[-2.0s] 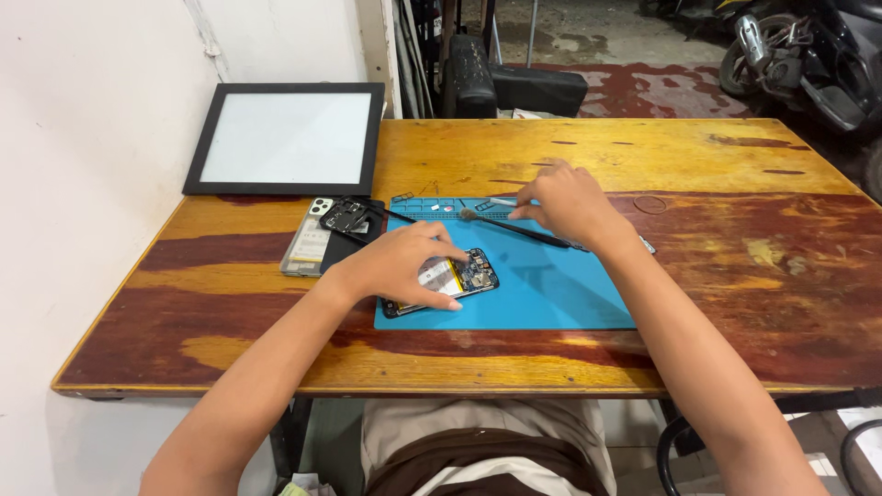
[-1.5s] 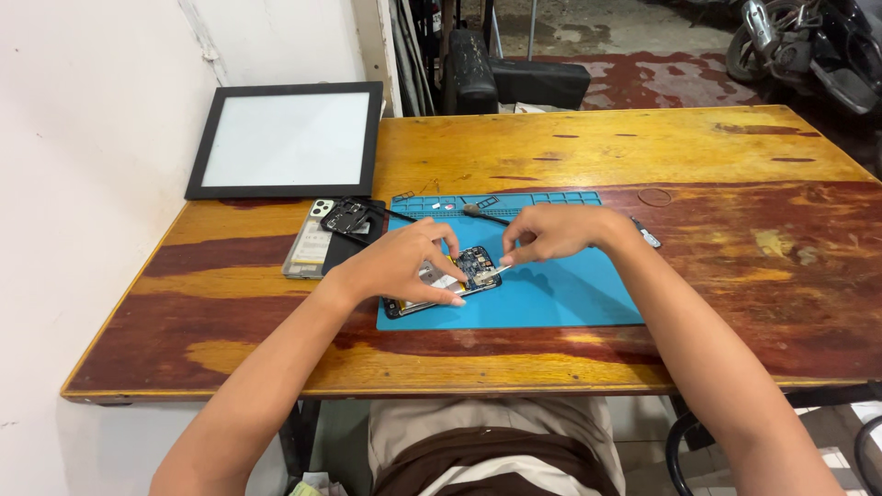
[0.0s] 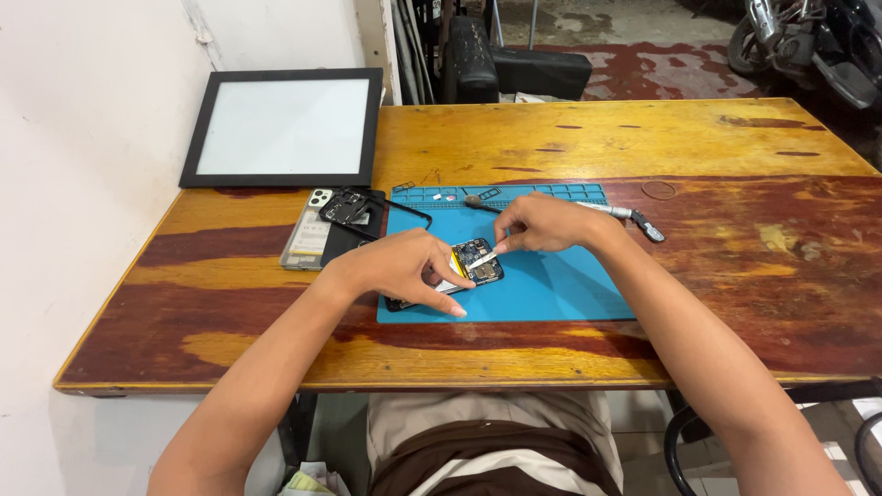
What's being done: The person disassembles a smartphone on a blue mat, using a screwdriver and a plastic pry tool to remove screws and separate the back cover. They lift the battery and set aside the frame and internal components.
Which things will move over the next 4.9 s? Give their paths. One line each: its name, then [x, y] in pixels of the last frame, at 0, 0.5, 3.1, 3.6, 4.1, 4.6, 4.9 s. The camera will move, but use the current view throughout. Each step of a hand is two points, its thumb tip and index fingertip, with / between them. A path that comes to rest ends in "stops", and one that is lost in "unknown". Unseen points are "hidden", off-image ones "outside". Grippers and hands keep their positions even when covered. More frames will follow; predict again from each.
thin metal pry tool: [491, 256] [489, 245] [486, 232] [487, 232] [462, 232] [468, 239] [469, 246]
right hand: [497, 254]/[505, 251] [491, 242]/[505, 243] [488, 241]/[503, 236] [488, 240]/[499, 233] [464, 246]/[464, 236] [465, 259]/[473, 254] [471, 270]/[482, 267]

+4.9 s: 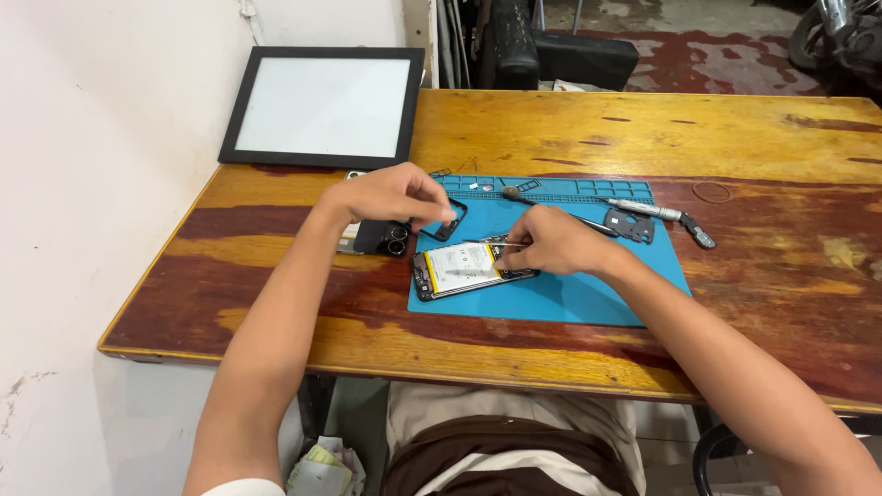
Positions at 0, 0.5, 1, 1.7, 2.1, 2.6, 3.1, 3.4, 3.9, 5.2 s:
thin metal pry tool: [499, 242] [497, 259] [505, 242] [507, 169] [536, 137] [536, 155] stops
white phone battery with yellow edges: [462, 267] [462, 267] [462, 258] [461, 181] [465, 194] stops
left hand: [446, 221]/[442, 230] [459, 225]/[450, 220] [465, 284]/[467, 241] [448, 161]/[470, 173] [445, 151]/[467, 170] [445, 153]/[475, 182] [448, 155]/[474, 190] [448, 155]/[475, 192] [448, 155]/[475, 192] [457, 160]/[475, 190]
right hand: [500, 267]/[511, 264] [507, 273]/[508, 269] [506, 254]/[508, 252] [518, 175]/[515, 171] [534, 157]/[539, 156] [534, 157]/[536, 151] [530, 158]/[531, 152] [529, 159]/[528, 155] [530, 160]/[527, 156] [533, 159]/[540, 156]

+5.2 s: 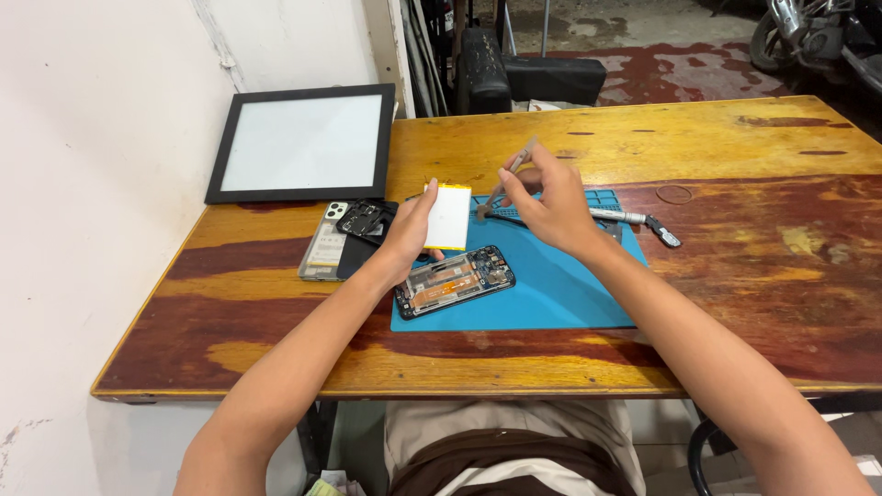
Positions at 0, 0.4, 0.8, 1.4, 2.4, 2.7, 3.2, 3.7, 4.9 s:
thin metal pry tool: [506, 176] [511, 174] [516, 172] [516, 172] [519, 172] [520, 175] [526, 170] [511, 185] [501, 173]
left hand: [434, 182]/[456, 208] [439, 185]/[459, 209] [454, 195]/[464, 212] [458, 199]/[464, 208] [460, 200]/[464, 207] [462, 202]/[465, 207] [461, 203]/[465, 208] [465, 203]/[468, 210] [429, 178]/[474, 205]
right hand: [504, 176]/[510, 173] [504, 173]/[515, 171] [507, 170]/[517, 168] [509, 165]/[513, 163] [512, 166]/[518, 153] [514, 167]/[520, 156] [518, 162]/[524, 155] [505, 176]/[509, 169] [499, 177]/[502, 174]

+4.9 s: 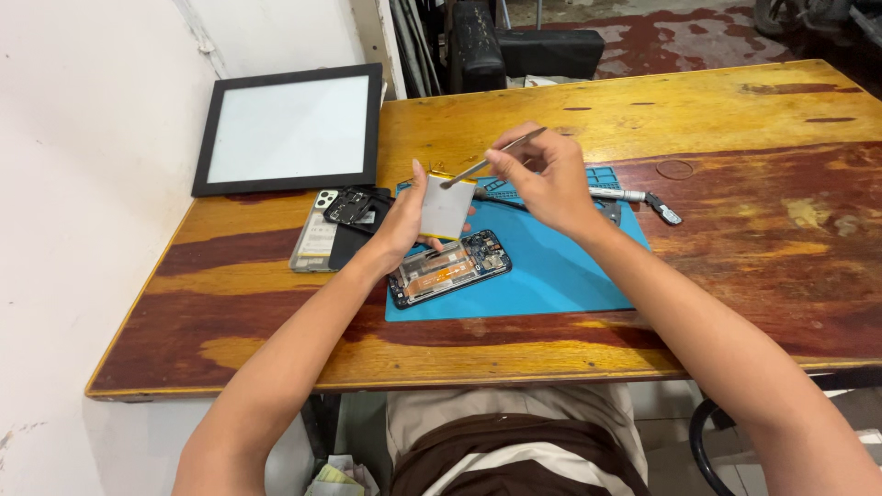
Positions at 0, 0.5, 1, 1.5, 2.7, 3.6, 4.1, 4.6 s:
thin metal pry tool: [492, 157] [492, 160] [489, 161] [488, 159] [494, 160] [478, 178] [472, 193] [516, 132]
left hand: [418, 165]/[467, 191] [416, 165]/[462, 187] [419, 169]/[466, 188] [417, 170]/[463, 188] [413, 174]/[470, 164] [412, 175]/[466, 161] [442, 181]/[458, 161] [423, 166]/[436, 185]
right hand: [490, 161]/[494, 158] [490, 159]/[493, 156] [491, 156]/[492, 161] [489, 154]/[492, 160] [490, 155]/[497, 157] [470, 176]/[473, 174] [468, 189]/[473, 189] [510, 132]/[508, 130]

